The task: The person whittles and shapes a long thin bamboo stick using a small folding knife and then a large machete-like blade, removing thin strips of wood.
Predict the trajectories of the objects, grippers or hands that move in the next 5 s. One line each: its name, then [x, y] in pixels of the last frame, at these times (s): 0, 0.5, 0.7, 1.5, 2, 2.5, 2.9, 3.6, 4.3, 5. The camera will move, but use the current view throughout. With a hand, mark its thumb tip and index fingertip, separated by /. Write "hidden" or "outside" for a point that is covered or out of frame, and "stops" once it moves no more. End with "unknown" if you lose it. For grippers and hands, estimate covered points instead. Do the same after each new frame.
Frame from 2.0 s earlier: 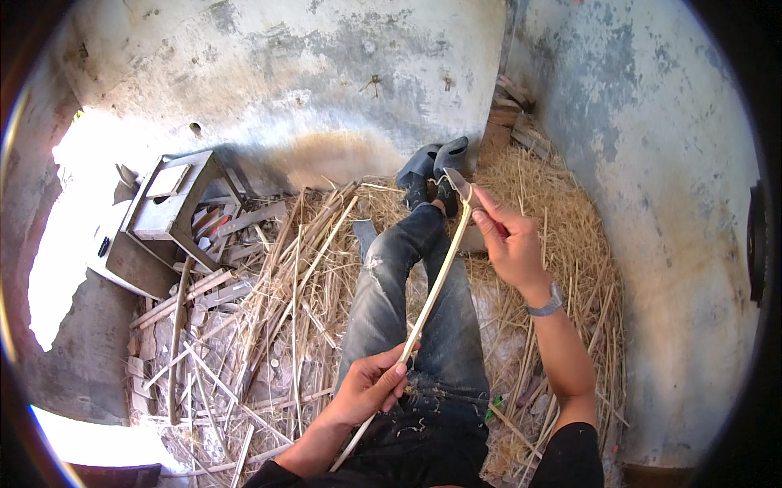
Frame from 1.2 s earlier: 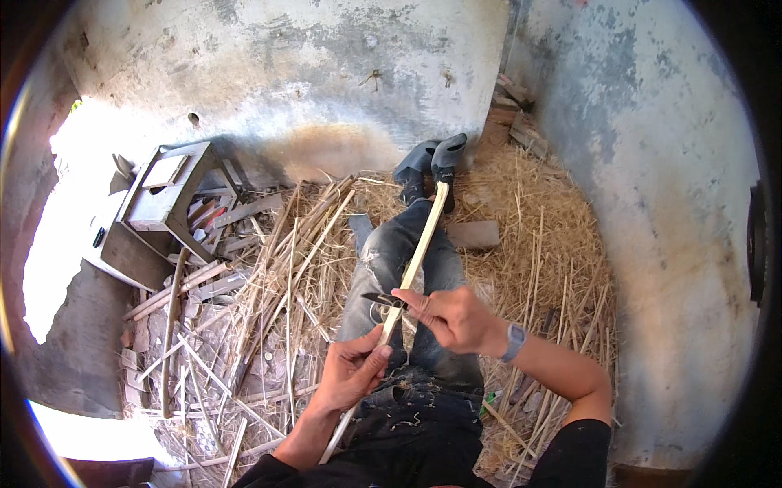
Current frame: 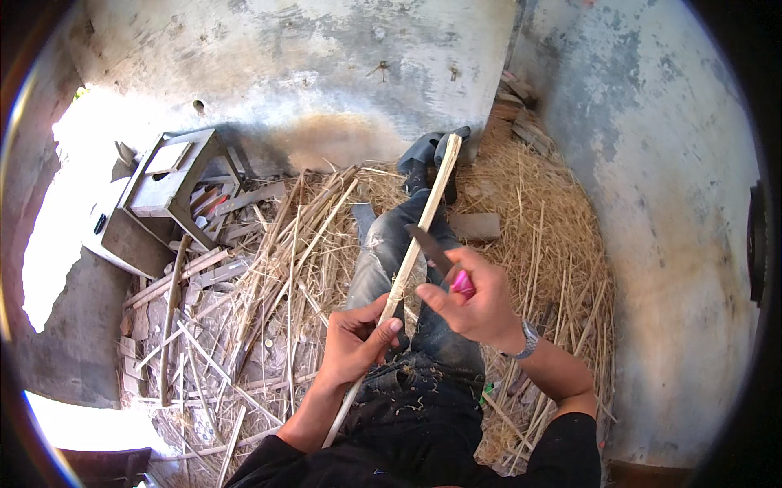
long thin bamboo stick: [393, 300] [400, 305] [406, 309] [266, 324] [249, 373] [373, 327] [395, 322] [393, 313] [373, 301] [384, 303]
small knife with pink handle: [445, 265] [413, 289] [415, 311] [430, 306] [434, 290] [448, 209] [441, 204] [418, 250] [459, 240] [411, 280]
left hand: [401, 320]/[400, 292] [404, 329]/[402, 299] [408, 329]/[412, 320] [273, 327]/[264, 312] [261, 388]/[248, 375] [367, 353]/[370, 323] [385, 339]/[398, 314] [389, 331]/[398, 308] [370, 312]/[381, 295] [388, 317]/[387, 288]
right hand: [426, 286]/[441, 263] [410, 307]/[412, 299] [421, 326]/[417, 313] [432, 323]/[439, 315] [430, 302]/[431, 284] [453, 226]/[445, 193] [444, 237]/[437, 207] [428, 264]/[411, 250] [458, 254]/[450, 235] [395, 298]/[406, 290]

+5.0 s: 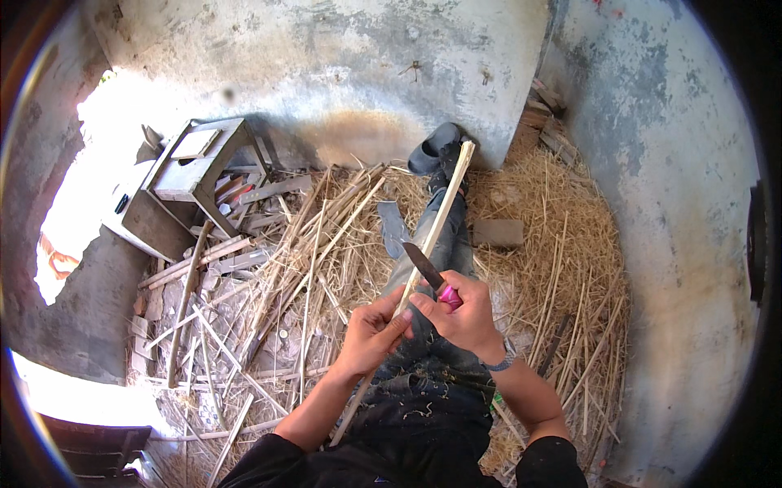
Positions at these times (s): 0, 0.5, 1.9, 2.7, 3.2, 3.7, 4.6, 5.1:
long thin bamboo stick: [406, 300] [411, 304] [422, 318] [348, 311] [333, 310] [343, 318] [383, 309] [398, 309]
small knife with pink handle: [435, 278] [432, 277] [446, 259] [469, 234] [426, 259] [412, 314] [498, 387] [498, 387]
left hand: [409, 314]/[410, 286] [414, 321]/[413, 293] [421, 341]/[425, 317] [352, 317]/[349, 299] [336, 318]/[334, 300] [348, 325]/[344, 305] [380, 318]/[390, 302] [397, 312]/[408, 299]
right hand: [418, 295]/[430, 288] [424, 297]/[430, 298] [471, 257]/[460, 246] [461, 248]/[458, 247] [432, 281]/[427, 277] [423, 311]/[419, 311] [525, 384]/[539, 385] [521, 394]/[531, 398]

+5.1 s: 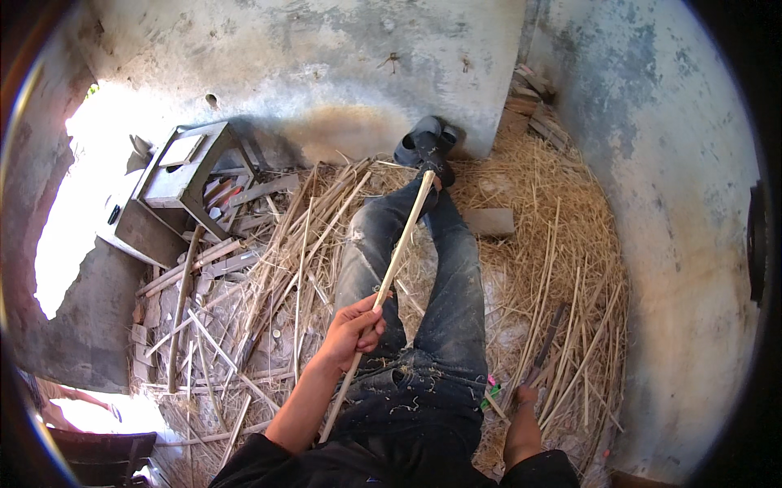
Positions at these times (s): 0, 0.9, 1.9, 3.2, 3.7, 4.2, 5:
long thin bamboo stick: [379, 305] [384, 307] [398, 314] [398, 314] [401, 315] [419, 325] [409, 307]
large dark machete: [545, 348] [545, 348] [545, 348] [533, 360] [573, 292] [475, 201] [460, 188]
left hand: [377, 308]/[389, 294] [380, 308]/[393, 298] [397, 319]/[409, 306] [399, 319]/[409, 302] [400, 319]/[414, 301] [419, 334]/[429, 314] [406, 315]/[417, 294]
right hand: [520, 385]/[530, 389] [535, 369]/[538, 373] [518, 368]/[538, 362] [524, 372]/[523, 369] [573, 307]/[558, 307] [486, 239]/[486, 259] [456, 242]/[461, 263]

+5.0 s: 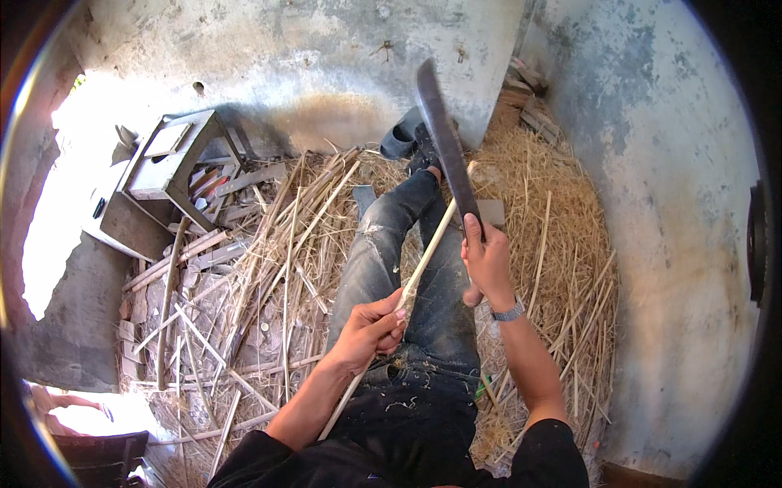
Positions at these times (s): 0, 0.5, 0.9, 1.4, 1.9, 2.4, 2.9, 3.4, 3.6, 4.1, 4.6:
long thin bamboo stick: [403, 301] [397, 293] [398, 298] [401, 298] [399, 302] [370, 300] [382, 296] [388, 287] [385, 288] [409, 284] [395, 284]
large dark machete: [459, 181] [377, 248] [406, 223] [378, 259] [396, 226] [443, 195] [361, 250] [404, 190] [347, 255] [449, 145] [427, 176]
left hand: [401, 311]/[411, 288] [401, 300]/[412, 279] [402, 303]/[413, 289] [402, 308]/[414, 291] [414, 316]/[407, 279] [370, 294]/[384, 269] [378, 296]/[389, 271] [383, 301]/[396, 268] [385, 314]/[395, 273] [381, 331]/[404, 312] [374, 325]/[391, 303]
right hand: [452, 236]/[456, 256] [431, 272]/[437, 289] [430, 270]/[431, 290] [425, 283]/[432, 304] [405, 293]/[407, 296] [447, 266]/[448, 273] [419, 259]/[427, 278] [423, 252]/[423, 273] [402, 283]/[410, 295] [456, 191]/[463, 205] [444, 222]/[447, 235]

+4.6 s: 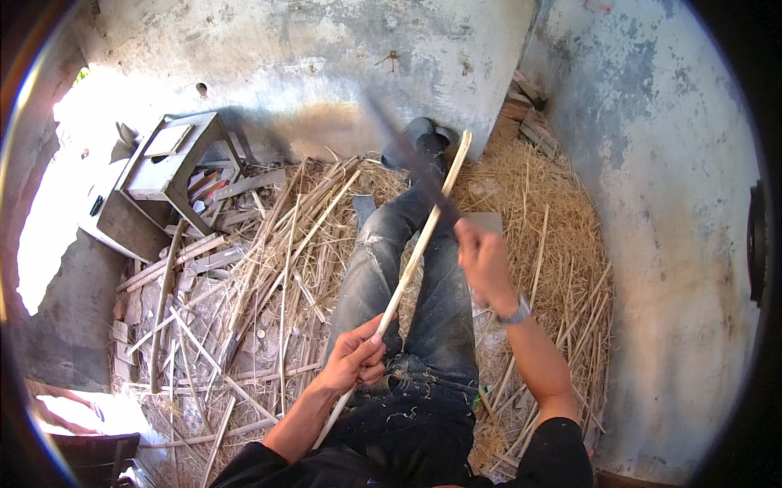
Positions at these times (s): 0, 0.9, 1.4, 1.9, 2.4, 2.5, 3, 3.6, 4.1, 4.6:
long thin bamboo stick: [398, 295] [389, 291] [416, 298] [412, 285] [372, 298] [376, 298] [378, 291] [384, 280] [378, 280] [373, 276]
large dark machete: [431, 189] [372, 252] [436, 190] [520, 173] [464, 209] [482, 205] [490, 202] [494, 203] [455, 220] [369, 264]
left hand: [378, 335]/[393, 313] [381, 327]/[381, 302] [400, 337]/[406, 312] [330, 352]/[334, 352] [309, 343]/[306, 337] [312, 344]/[309, 337] [317, 342]/[316, 334] [327, 331]/[325, 325] [328, 328]/[326, 321] [327, 323]/[326, 320]
right hand: [448, 235]/[450, 248] [418, 267]/[424, 277] [439, 241]/[441, 260] [490, 202]/[495, 225] [469, 228]/[468, 246] [475, 225]/[470, 244] [477, 223]/[470, 246] [483, 217]/[476, 243] [459, 227]/[452, 250] [394, 275]/[407, 288]

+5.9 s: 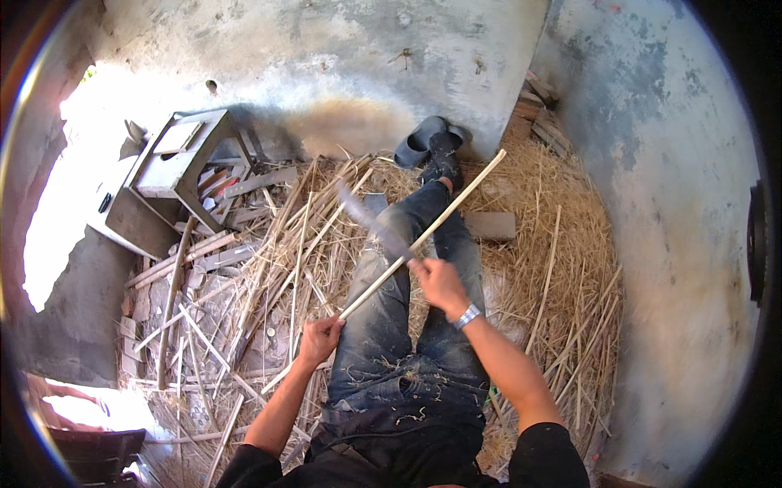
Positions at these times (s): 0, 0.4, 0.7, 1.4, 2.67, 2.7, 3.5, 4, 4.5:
long thin bamboo stick: [385, 276] [386, 283] [394, 277] [392, 279] [390, 279] [389, 280] [392, 272] [397, 257] [409, 251]
large dark machete: [393, 242] [409, 248] [474, 213] [389, 262] [392, 258] [396, 255] [470, 201] [473, 209] [413, 228]
left hand: [343, 320]/[341, 317] [346, 320]/[344, 313] [350, 316]/[348, 308] [340, 321]/[337, 312] [311, 340]/[307, 331] [302, 345]/[298, 337] [309, 343]/[298, 353] [327, 331]/[317, 336] [332, 324]/[323, 329]
right hand: [415, 262]/[428, 278] [421, 267]/[433, 282] [459, 233]/[457, 258] [404, 274]/[412, 289] [406, 274]/[415, 287] [410, 270]/[419, 284] [459, 221]/[458, 240] [473, 228]/[473, 248] [435, 249]/[445, 263]

